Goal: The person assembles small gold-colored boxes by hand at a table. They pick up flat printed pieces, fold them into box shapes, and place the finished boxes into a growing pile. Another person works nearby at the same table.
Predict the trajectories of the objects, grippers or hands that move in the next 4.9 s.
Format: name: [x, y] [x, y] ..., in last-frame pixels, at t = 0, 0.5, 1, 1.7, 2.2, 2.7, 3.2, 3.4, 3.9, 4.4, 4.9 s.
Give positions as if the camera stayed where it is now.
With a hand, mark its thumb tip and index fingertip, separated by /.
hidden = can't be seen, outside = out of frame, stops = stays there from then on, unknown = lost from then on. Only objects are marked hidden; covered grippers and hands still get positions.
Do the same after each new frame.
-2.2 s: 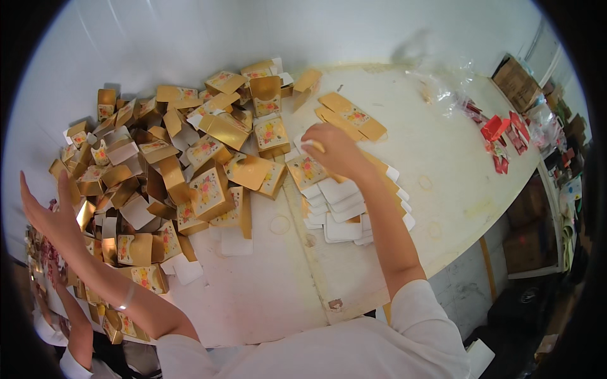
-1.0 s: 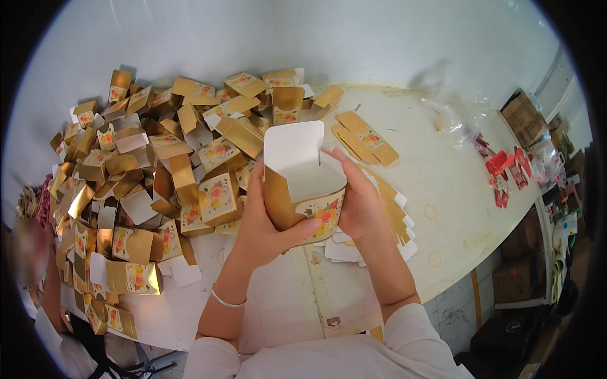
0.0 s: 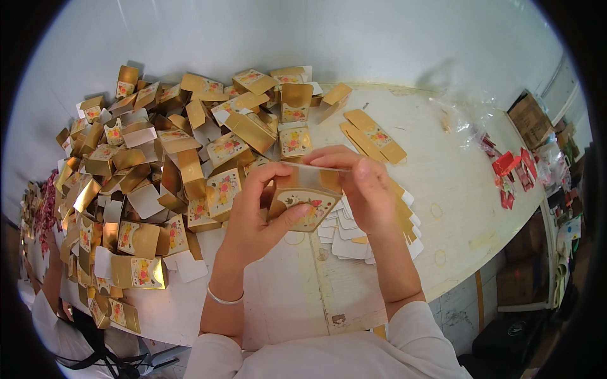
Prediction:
gold floral paper box: [305, 199] [301, 203] [292, 204] hidden hidden hidden hidden hidden hidden hidden hidden
gold floral paper box: hidden hidden hidden [330, 191] [336, 188] [313, 187] [303, 199] [305, 201] [297, 206] [45, 192] hidden
gold floral paper box: hidden hidden hidden hidden hidden hidden hidden hidden hidden [329, 168] [346, 162]
left hand: [303, 209]/[285, 169] [307, 212]/[274, 153] [301, 206]/[284, 161] [158, 176]/[135, 148] [341, 255]/[328, 174] [323, 213]/[270, 148] [298, 196]/[263, 151] [308, 200]/[273, 147] [297, 191]/[275, 146] [54, 190]/[41, 183] [223, 203]/[211, 177]
right hand: [340, 168]/[318, 167] [323, 190]/[310, 169] [310, 202]/[292, 183] [316, 174]/[323, 172] [319, 192]/[325, 188] [344, 148]/[314, 145] [334, 181]/[310, 177] [322, 179]/[308, 170] [315, 195]/[299, 179] [333, 154]/[338, 152] [352, 138]/[357, 149]

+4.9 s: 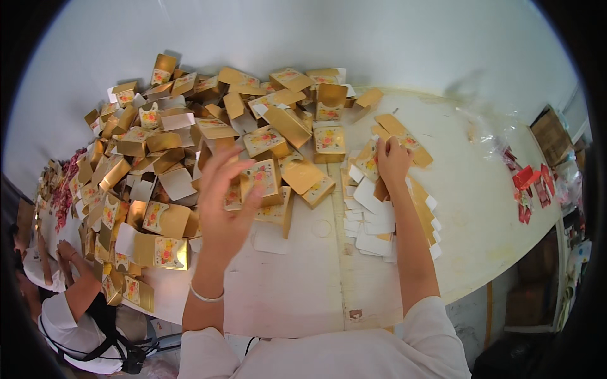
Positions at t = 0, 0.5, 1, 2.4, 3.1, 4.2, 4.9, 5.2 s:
gold floral paper box: [374, 163] [349, 200] [345, 181] [326, 202] hidden hidden hidden hidden
gold floral paper box: hidden hidden hidden hidden [358, 183] [341, 188] [331, 199] [326, 200]
left hand: [260, 188]/[252, 163] [342, 242]/[348, 179] [341, 204]/[323, 161] [322, 191]/[319, 167] [151, 173]/[131, 156] [339, 198]/[318, 157] [334, 206]/[311, 146] [329, 200]/[309, 146]
right hand: [380, 141]/[385, 151] [349, 199]/[363, 200] [394, 140]/[354, 131] [347, 195]/[331, 179] [356, 158]/[366, 160] [358, 159]/[340, 142] [350, 179]/[339, 162] [345, 187]/[334, 169]

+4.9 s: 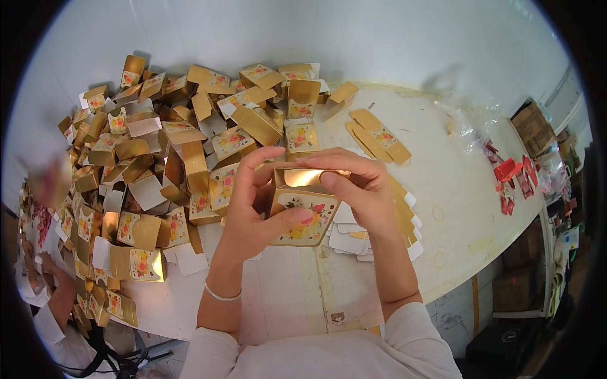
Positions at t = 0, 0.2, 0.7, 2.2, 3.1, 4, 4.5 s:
gold floral paper box: [303, 206] [298, 207] [122, 153] hidden hidden hidden hidden
gold floral paper box: hidden hidden hidden [313, 207] [298, 204] [296, 209] [28, 155]
left hand: [308, 213]/[280, 149] [301, 207]/[278, 148] [168, 178]/[131, 134] [317, 237]/[309, 171] [302, 202]/[273, 146] [300, 193]/[297, 173] [73, 148]/[29, 126]
right hand: [323, 183]/[311, 165] [319, 191]/[305, 173] [395, 167]/[369, 153] [337, 193]/[346, 196] [324, 180]/[303, 172] [320, 196]/[303, 179] [370, 165]/[367, 159]

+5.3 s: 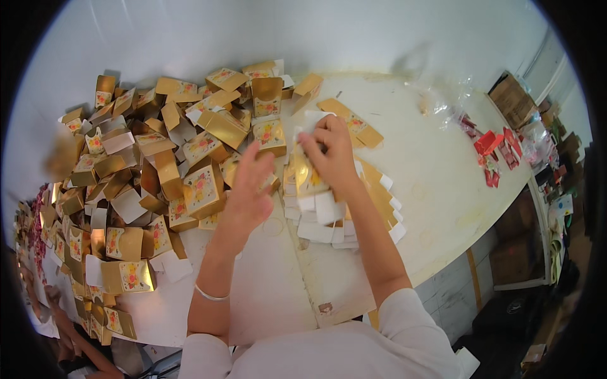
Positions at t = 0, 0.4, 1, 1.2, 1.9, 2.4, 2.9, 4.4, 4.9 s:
gold floral paper box: [309, 166] [272, 198] [267, 197] [259, 199] [264, 202] [237, 224] [23, 196] hidden hidden
left hand: [274, 198]/[270, 153] [276, 235]/[272, 178] [263, 200]/[235, 160] [264, 200]/[229, 152] [266, 200]/[240, 150] [277, 211]/[269, 192] [76, 174]/[46, 158] [271, 221]/[277, 174] [275, 195]/[257, 162]
right hand: [299, 145]/[314, 151] [318, 178]/[314, 162] [287, 176]/[269, 161] [283, 175]/[264, 170] [282, 168]/[271, 159] [291, 184]/[276, 181] [327, 142]/[325, 139] [298, 169]/[310, 168] [299, 152]/[277, 135]

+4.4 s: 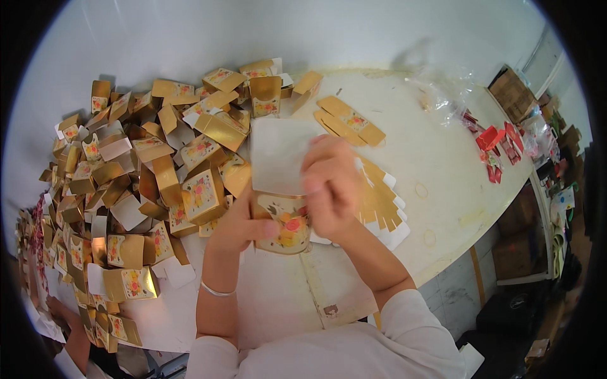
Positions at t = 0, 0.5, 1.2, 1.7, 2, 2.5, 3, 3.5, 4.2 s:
gold floral paper box: [282, 201] [281, 192] [274, 204] [272, 208] [253, 208] hidden hidden hidden hidden
gold floral paper box: hidden hidden hidden hidden hidden [288, 187] [303, 189] [290, 209] [284, 195]
left hand: [273, 227]/[278, 178] [276, 201]/[257, 167] [278, 201]/[245, 159] [271, 199]/[251, 161] [261, 183]/[247, 169] unknown
right hand: [300, 174]/[313, 173] [300, 156]/[276, 138] [284, 169]/[271, 160] [290, 176]/[271, 166] [270, 190]/[259, 168] [332, 131]/[325, 124] [296, 162]/[308, 164] [284, 175]/[305, 191] [295, 166]/[278, 138]

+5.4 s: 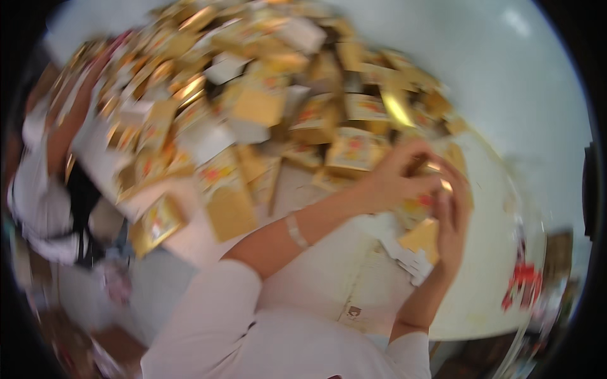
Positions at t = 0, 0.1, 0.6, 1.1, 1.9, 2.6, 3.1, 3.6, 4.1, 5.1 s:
gold floral paper box: [422, 194] [431, 203] outside hidden hidden hidden hidden hidden hidden hidden
gold floral paper box: hidden hidden hidden hidden hidden hidden [414, 239] [419, 238] [416, 185] [405, 191]
gold floral paper box: [157, 226] [157, 226] [157, 226] [164, 198] [187, 174] [196, 198] stops
gold floral paper box: [226, 194] [226, 194] [226, 194] [271, 159] hidden hidden hidden hidden hidden hidden
gold floral paper box: [355, 152] [355, 152] [355, 152] [355, 152] [396, 187] [373, 139] stops
left hand: [440, 185]/[437, 171] [451, 196]/[447, 177] [332, 362]/[329, 352] [184, 213]/[164, 190] [183, 149]/[154, 125] [147, 131]/[140, 115] [335, 172]/[346, 156] [416, 249]/[429, 212] [412, 197]/[406, 136] [403, 196]/[397, 137]
right hand: [443, 189]/[437, 166] [455, 197]/[455, 175] [457, 2]/outside [230, 194]/[217, 169] [275, 167]/[278, 126] [406, 197]/[418, 185] [411, 218]/[420, 222] [436, 202]/[441, 219] [463, 170]/[441, 146] [436, 191]/[423, 170]

